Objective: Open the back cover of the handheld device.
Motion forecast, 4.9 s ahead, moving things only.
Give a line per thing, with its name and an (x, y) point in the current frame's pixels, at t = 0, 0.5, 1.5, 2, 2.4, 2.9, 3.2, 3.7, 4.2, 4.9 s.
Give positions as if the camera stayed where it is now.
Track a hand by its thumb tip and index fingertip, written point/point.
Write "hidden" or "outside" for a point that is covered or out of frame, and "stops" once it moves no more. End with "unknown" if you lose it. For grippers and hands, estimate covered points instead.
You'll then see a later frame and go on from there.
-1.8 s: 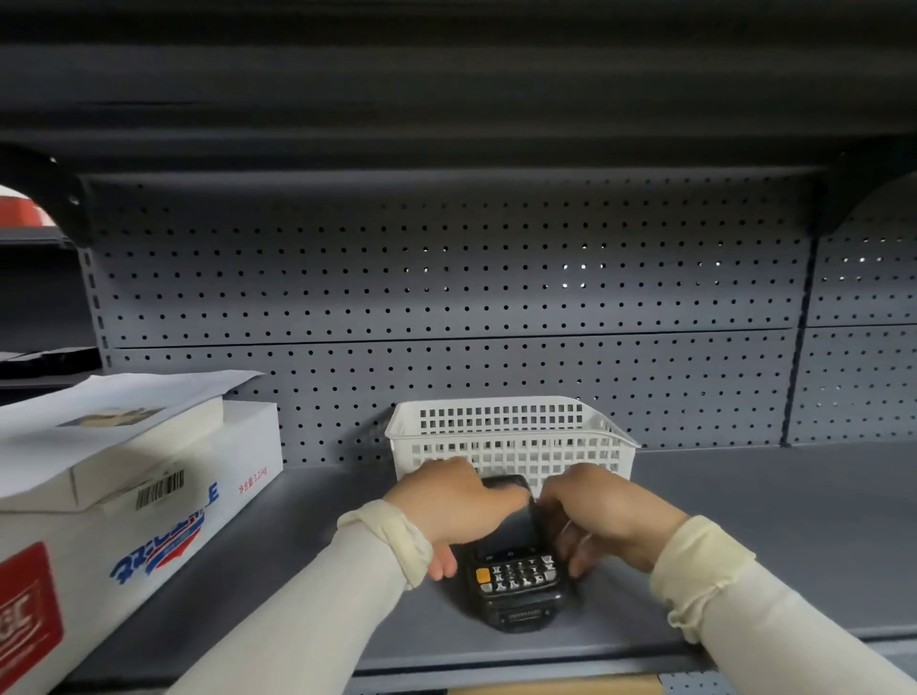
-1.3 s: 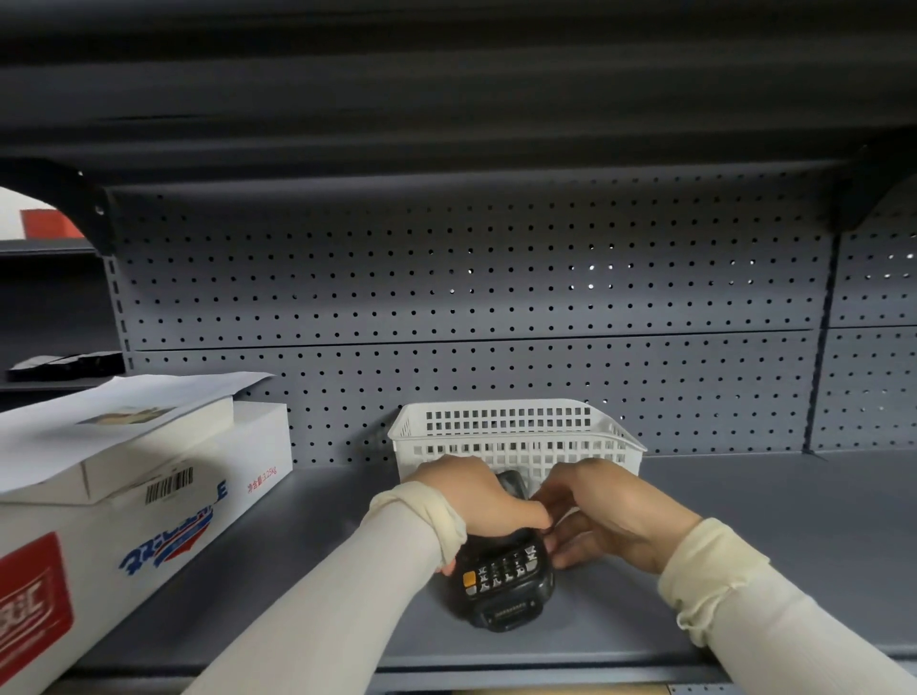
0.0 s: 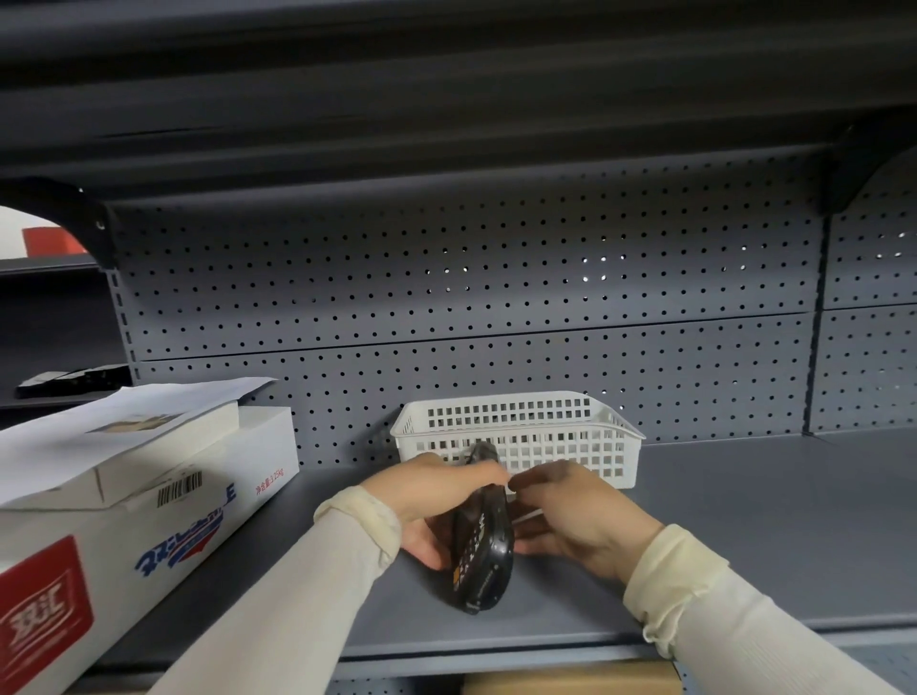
black handheld scanner device: (483, 530) (483, 526) (497, 534) (503, 546) (503, 549) stops
left hand: (514, 479)/(494, 505) (488, 469)/(496, 508) (459, 486)/(479, 495) (464, 498)/(454, 528) (460, 502)/(453, 531) (463, 500)/(463, 499) (469, 492)/(473, 484) (470, 490)/(461, 512) (454, 486)/(465, 495) (455, 485)/(461, 504)
right hand: (521, 499)/(501, 497) (492, 483)/(482, 496) (508, 494)/(514, 498) (507, 502)/(513, 515) (511, 503)/(517, 519) (513, 503)/(514, 488) (519, 488)/(511, 478) (512, 487)/(509, 487) (512, 485)/(512, 494) (551, 497)/(504, 487)

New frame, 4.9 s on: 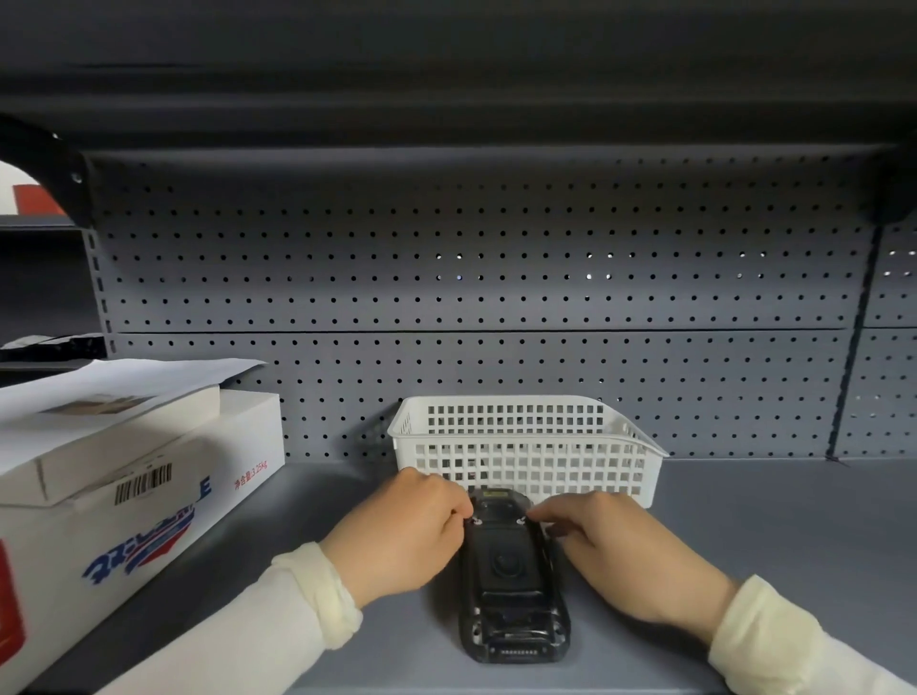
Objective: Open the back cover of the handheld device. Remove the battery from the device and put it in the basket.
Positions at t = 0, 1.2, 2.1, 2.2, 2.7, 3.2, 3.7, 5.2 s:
black back cover: (509, 563) (509, 560) (495, 511) (479, 500) (381, 549) (382, 567) (373, 582) (373, 582)
black battery with red and white label: hidden hidden (503, 575) (503, 575) (503, 575) (503, 575) (503, 575) (511, 558)
left hand: (457, 497)/(462, 517) (457, 509)/(483, 505) (471, 472)/(461, 461) (455, 460)/(449, 452) (359, 512)/(362, 508) (365, 535)/(366, 531) (371, 525)/(360, 523) (492, 586)/(482, 529)
right hand: (564, 517)/(511, 501) (543, 525)/(510, 508) (511, 479)/(512, 471) (496, 467)/(495, 457) (416, 504)/(411, 505) (424, 526)/(417, 521) (479, 494)/(456, 489) (529, 584)/(521, 524)

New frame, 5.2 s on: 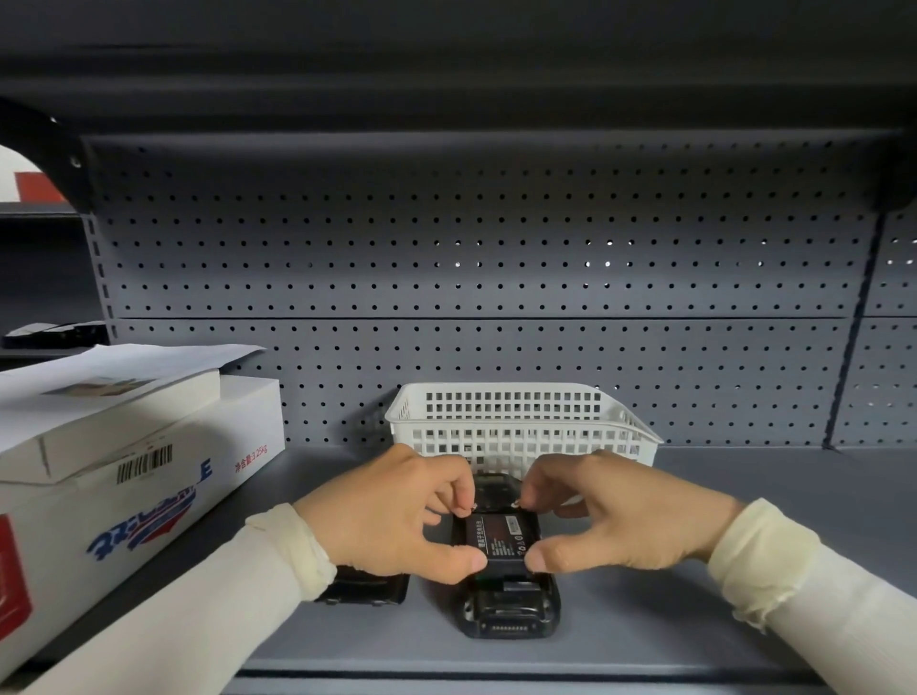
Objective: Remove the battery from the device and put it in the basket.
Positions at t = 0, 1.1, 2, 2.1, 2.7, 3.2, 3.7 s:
black battery with red and white label: (504, 539) (499, 543) (524, 480) (530, 458) (547, 372) (542, 386) hidden
left hand: (484, 565)/(477, 511) (489, 578)/(490, 508) (525, 524)/(510, 461) (527, 493)/(513, 436) (550, 393)/(536, 367) (545, 401)/(534, 378) (510, 431)/(518, 430)
right hand: (521, 563)/(514, 507) (517, 575)/(501, 515) (554, 513)/(521, 455) (561, 493)/(527, 434) (565, 393)/(558, 362) (557, 401)/(562, 375) (554, 435)/(551, 427)

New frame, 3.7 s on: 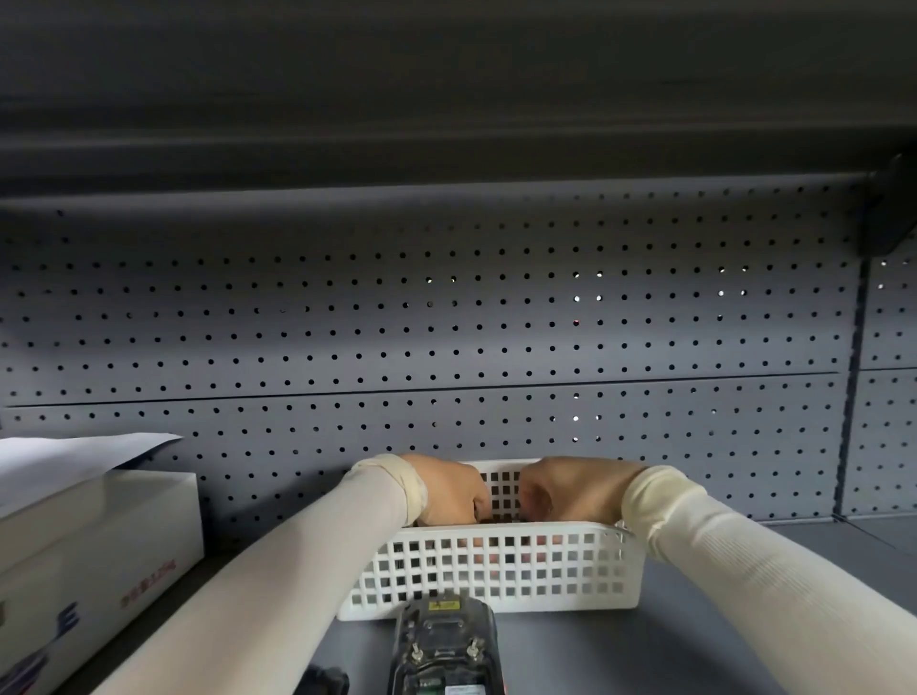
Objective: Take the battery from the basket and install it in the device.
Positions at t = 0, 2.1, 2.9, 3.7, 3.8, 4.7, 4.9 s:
black battery with red and white label: hidden hidden (406, 450) (442, 623) (444, 659) outside outside
left hand: (474, 523)/(487, 516) (405, 517)/(408, 524) (403, 479)/(407, 451) (422, 692)/(444, 569) outside/(448, 603) outside/(445, 670) outside/(441, 670)
right hand: (524, 532)/(521, 518) (459, 509)/(455, 501) (418, 478)/(415, 441) (469, 681)/(457, 595) outside/(459, 627) outside/(450, 674) outside/(453, 679)

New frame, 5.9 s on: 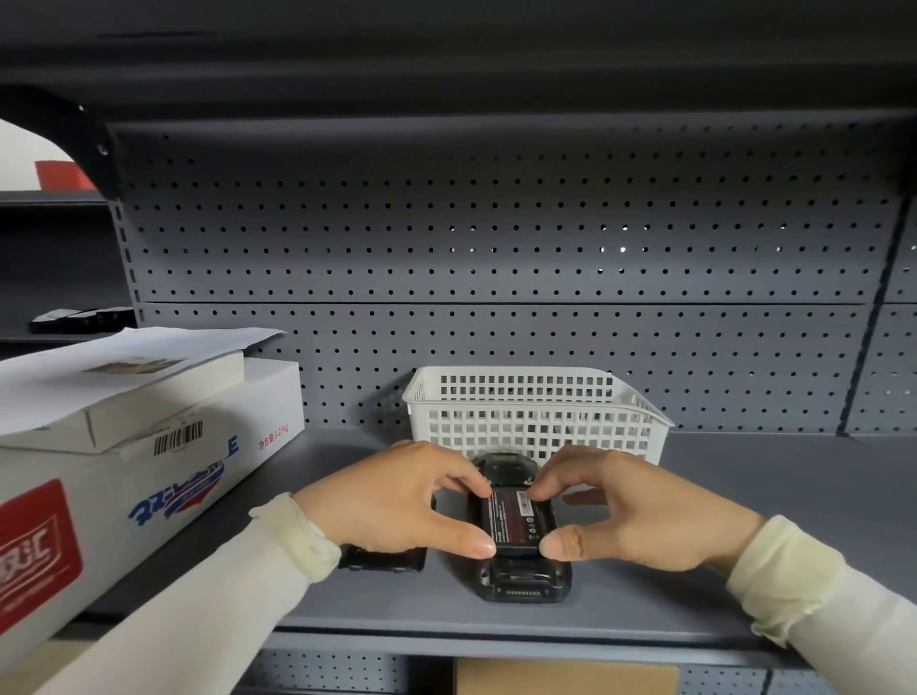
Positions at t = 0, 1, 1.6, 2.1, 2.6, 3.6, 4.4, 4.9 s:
right hand: (532, 542)/(517, 495) (533, 538)/(510, 450) (533, 538)/(508, 473) (533, 537)/(509, 478) (529, 536)/(508, 475) (533, 543)/(508, 475) (537, 536)/(528, 453) (548, 546)/(526, 486)

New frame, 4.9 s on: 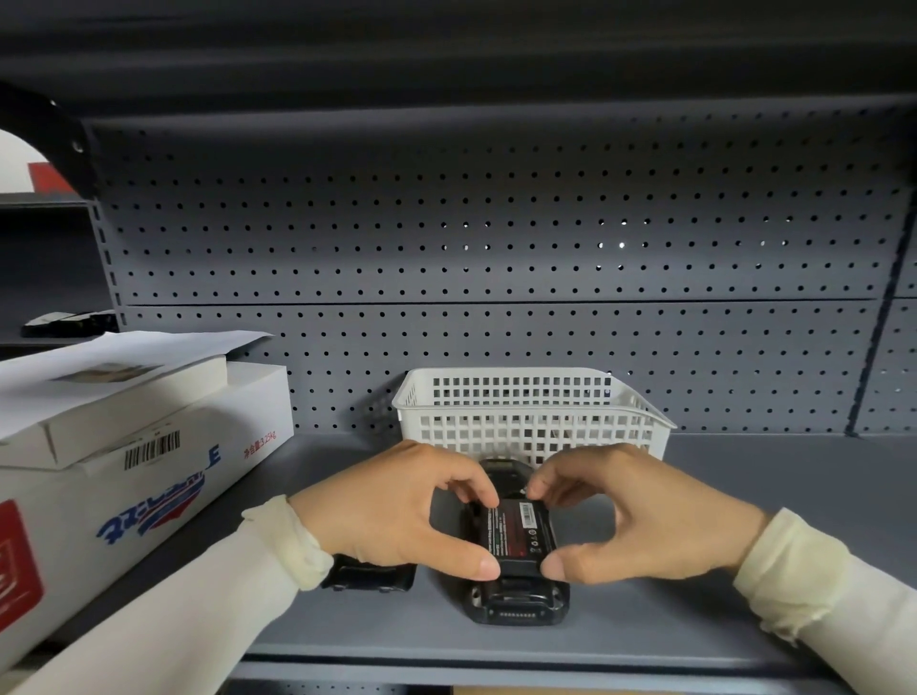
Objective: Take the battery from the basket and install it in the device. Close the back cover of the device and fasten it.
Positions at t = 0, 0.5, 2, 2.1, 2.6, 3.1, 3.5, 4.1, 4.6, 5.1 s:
black back cover: (371, 575) (371, 575) (371, 575) (371, 575) (359, 565) (334, 555) (328, 540) (482, 484) (505, 514) (507, 524)
black battery with red and white label: (516, 533) (511, 533) (507, 549) (507, 549) (507, 549) (507, 549) (507, 549) (507, 549) hidden hidden
left hand: (499, 567)/(509, 505) (493, 563)/(496, 513) (411, 515)/(408, 486) (396, 563)/(405, 500) (341, 613)/(384, 515) (345, 598)/(378, 511) (352, 588)/(377, 495) (489, 541)/(492, 432) (503, 520)/(495, 460) (505, 527)/(500, 467)
right hand: (544, 565)/(521, 497) (529, 563)/(515, 512) (515, 541)/(503, 506) (514, 542)/(501, 510) (419, 533)/(411, 480) (379, 591)/(384, 502) (386, 568)/(376, 467) (504, 502)/(493, 429) (516, 526)/(503, 458) (518, 534)/(501, 464)

